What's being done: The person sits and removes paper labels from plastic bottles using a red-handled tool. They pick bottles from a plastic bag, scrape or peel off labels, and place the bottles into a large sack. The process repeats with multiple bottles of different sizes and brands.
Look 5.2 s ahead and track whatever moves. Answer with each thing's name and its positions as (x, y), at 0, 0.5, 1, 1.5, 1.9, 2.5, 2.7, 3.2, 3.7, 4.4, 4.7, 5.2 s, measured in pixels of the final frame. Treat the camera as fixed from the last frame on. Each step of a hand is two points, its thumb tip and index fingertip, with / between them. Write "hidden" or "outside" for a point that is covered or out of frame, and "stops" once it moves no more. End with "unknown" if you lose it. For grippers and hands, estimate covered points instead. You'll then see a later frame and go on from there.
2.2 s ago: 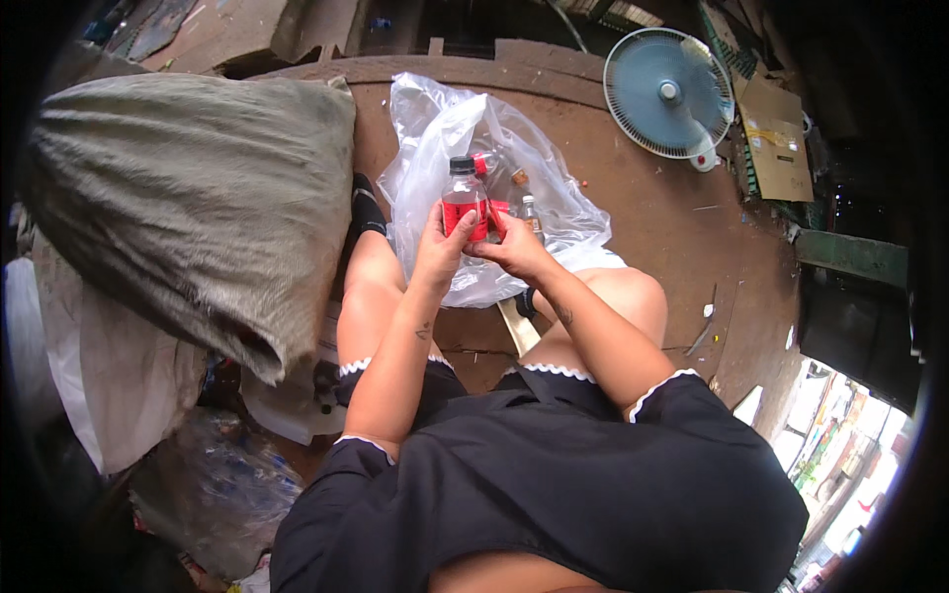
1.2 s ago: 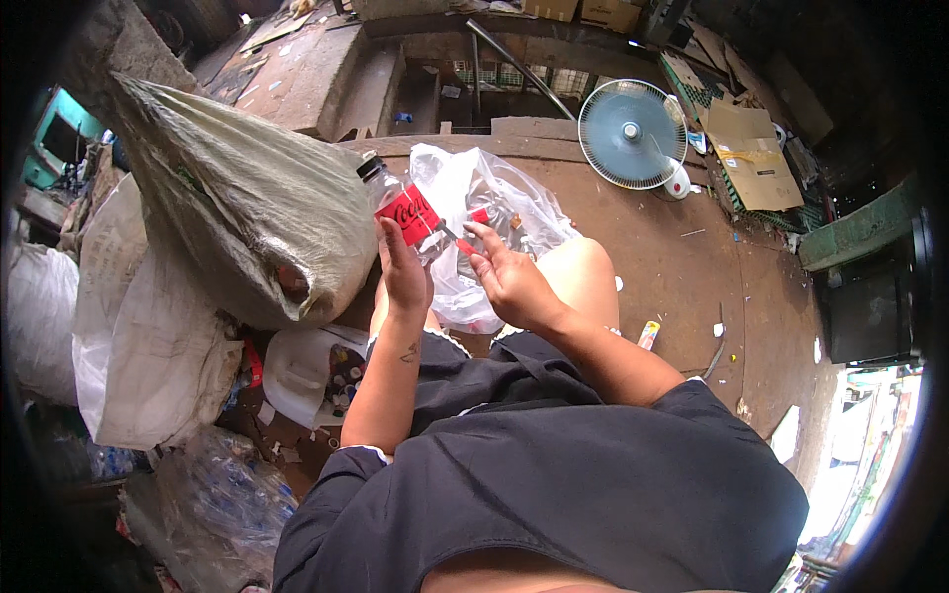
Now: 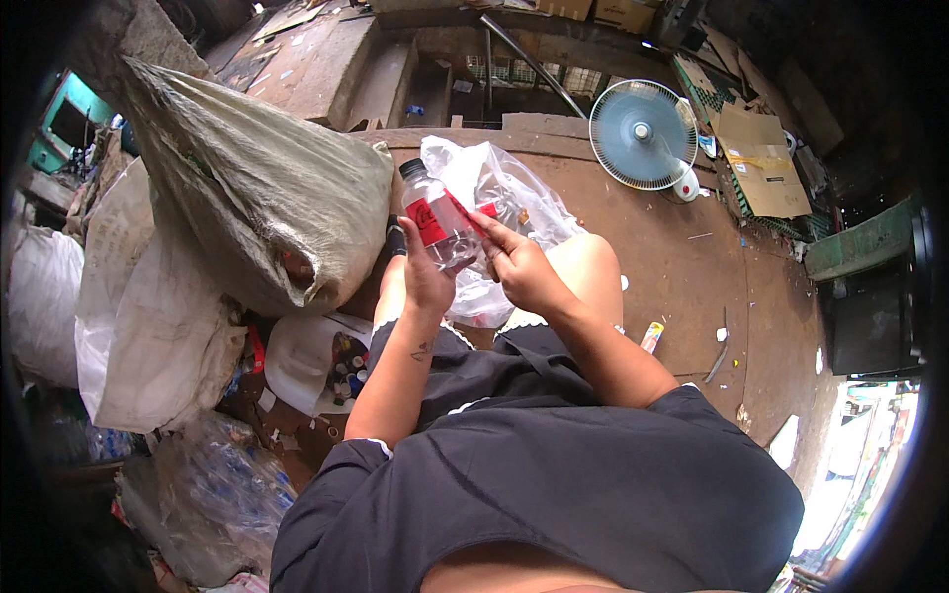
red-handled knife: (470, 221) (499, 250) (482, 232) (484, 224) (480, 238) (491, 232) (482, 232) (490, 246) (532, 258) (499, 276) (494, 287) (494, 296)
clear plastic cola bottle: (437, 219) (428, 220) (424, 214) (434, 218) (441, 216) (445, 210) (446, 209) (444, 210) (501, 211) (456, 231) (444, 239) (445, 243)
red Coca-Cola label: (432, 221) (411, 222) (417, 218) (424, 219) (430, 220) (394, 236) (395, 233) (401, 230) (285, 258) (293, 268) stops
black bottle cap: (412, 169) (413, 164) (409, 163) (426, 168) (430, 166) (430, 167) (427, 164) (417, 173) (463, 167) (411, 187) (396, 204) (400, 209)
left hand: (392, 222)/(439, 208) (385, 223)/(436, 209) (443, 242)/(427, 203) (459, 262)/(432, 201) (470, 259)/(428, 193) (440, 226)/(422, 212) (424, 224)/(419, 225) (393, 225)/(397, 216) (298, 268)/(296, 270) (420, 259)/(419, 234) (420, 254)/(416, 246) (305, 257)/(303, 258)
right hand: (484, 244)/(471, 215) (495, 246)/(485, 243) (494, 240)/(488, 237) (500, 234)/(494, 230) (493, 242)/(484, 236) (454, 249)/(473, 223) (446, 250)/(464, 220) (480, 223)/(450, 229) (547, 217)/(490, 235) (505, 229)/(452, 254) (495, 236)/(445, 265) (493, 238)/(437, 275)

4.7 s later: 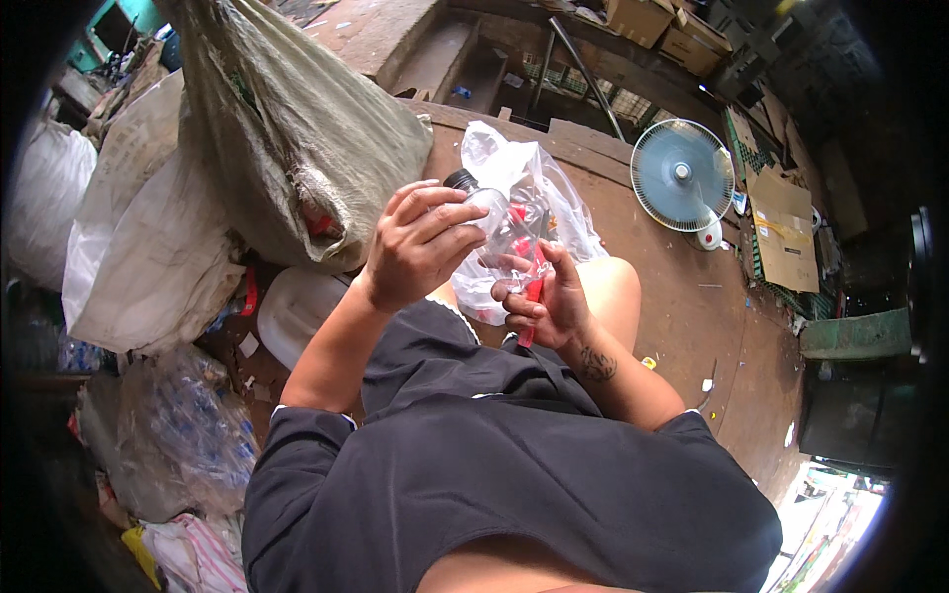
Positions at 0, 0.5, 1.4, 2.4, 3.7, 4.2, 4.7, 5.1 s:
red-handled knife: (534, 291) (532, 300) (512, 263) (529, 252) (480, 241) (460, 246) (466, 244) (551, 218)
clear plastic cola bottle: (500, 231) (496, 234) (483, 245) (498, 255) (436, 266) (417, 262) (344, 266) (179, 144)
black bottle cap: (460, 182) (458, 188) (483, 197) (505, 212) (385, 267) (324, 308) hidden hidden
left hand: (474, 240)/(474, 232) (334, 211)/(331, 211) (456, 240)/(480, 233) (472, 248)/(496, 249) (373, 247)/(386, 226) (333, 300)/(331, 293) (307, 273)/(310, 252) (181, 141)/(173, 137)
right hand: (548, 241)/(490, 257) (545, 243)/(478, 265) (521, 261)/(524, 249) (530, 255)/(537, 252) (452, 290)/(461, 255) (433, 288)/(442, 252) (446, 282)/(451, 257) (539, 231)/(531, 224)

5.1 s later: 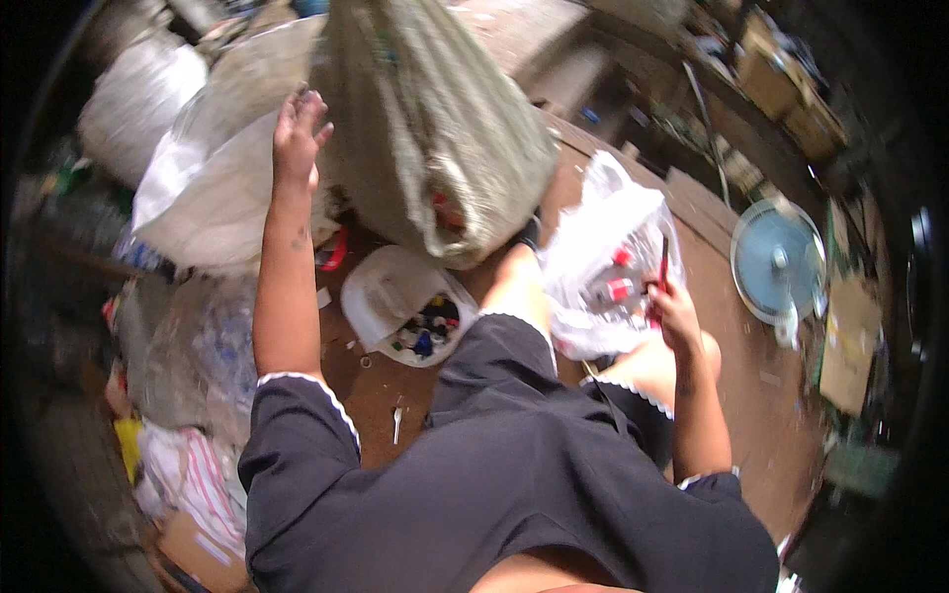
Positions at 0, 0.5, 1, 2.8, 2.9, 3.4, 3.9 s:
red-handled knife: (661, 277) (662, 249) hidden (630, 286) (632, 290) (655, 298) (625, 303)
clear plastic cola bottle: (617, 291) (617, 291) (607, 294) (588, 271) (595, 274) (585, 271) (593, 263)
red Coca-Cola label: (620, 289) (620, 289) (608, 293) (589, 283) (598, 280) (567, 276) (586, 270)
black bottle cap: hidden (624, 264) (602, 281) (612, 231) (612, 241) (621, 228) (628, 225)
left hand: (308, 102)/(296, 94) (582, 220)/(579, 214) (586, 229)/(584, 232) (560, 262)/(603, 245) (589, 280)/(610, 249) (562, 266)/(608, 251) (553, 242)/(595, 242)
right hand: (647, 287)/(641, 277) (652, 262)/(655, 262) (617, 292)/(614, 287) (633, 325)/(636, 283) (637, 320)/(637, 272) (652, 304)/(645, 295) (633, 317)/(626, 313)

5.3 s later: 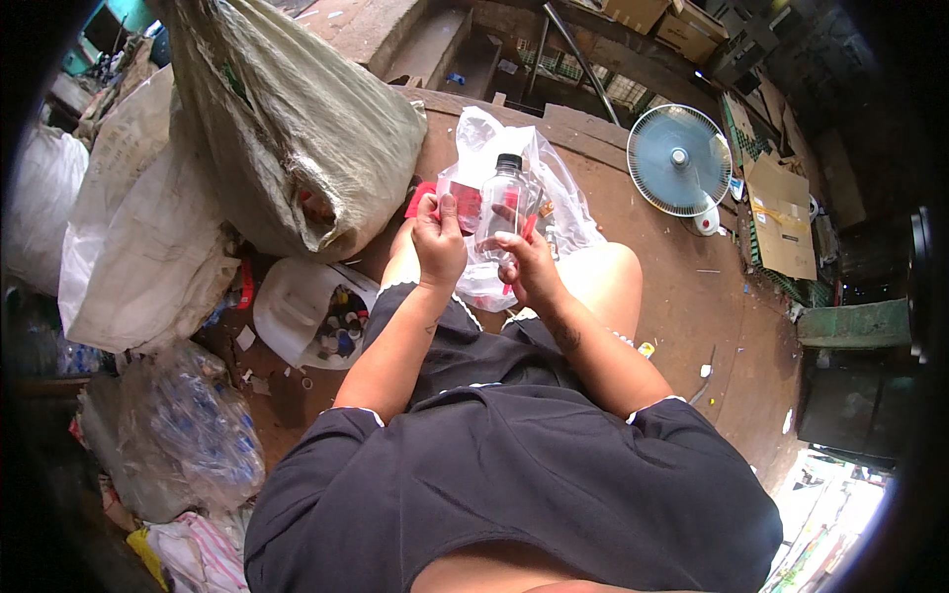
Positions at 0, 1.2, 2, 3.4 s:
red-handled knife: (526, 237) (495, 283) (431, 247) (559, 192)
clear plastic cola bottle: (504, 211) (456, 277) (395, 268) hidden
red Coca-Cola label: (446, 205) (306, 204) (306, 204) hidden
black bottle cap: (509, 162) (400, 247) (315, 291) hidden
left hand: (448, 195)/(454, 205) (400, 221)/(401, 228) (327, 296)/(327, 288) (458, 166)/(451, 158)
right hand: (497, 238)/(494, 210) (493, 271)/(447, 285) (417, 296)/(424, 258) (552, 205)/(555, 206)

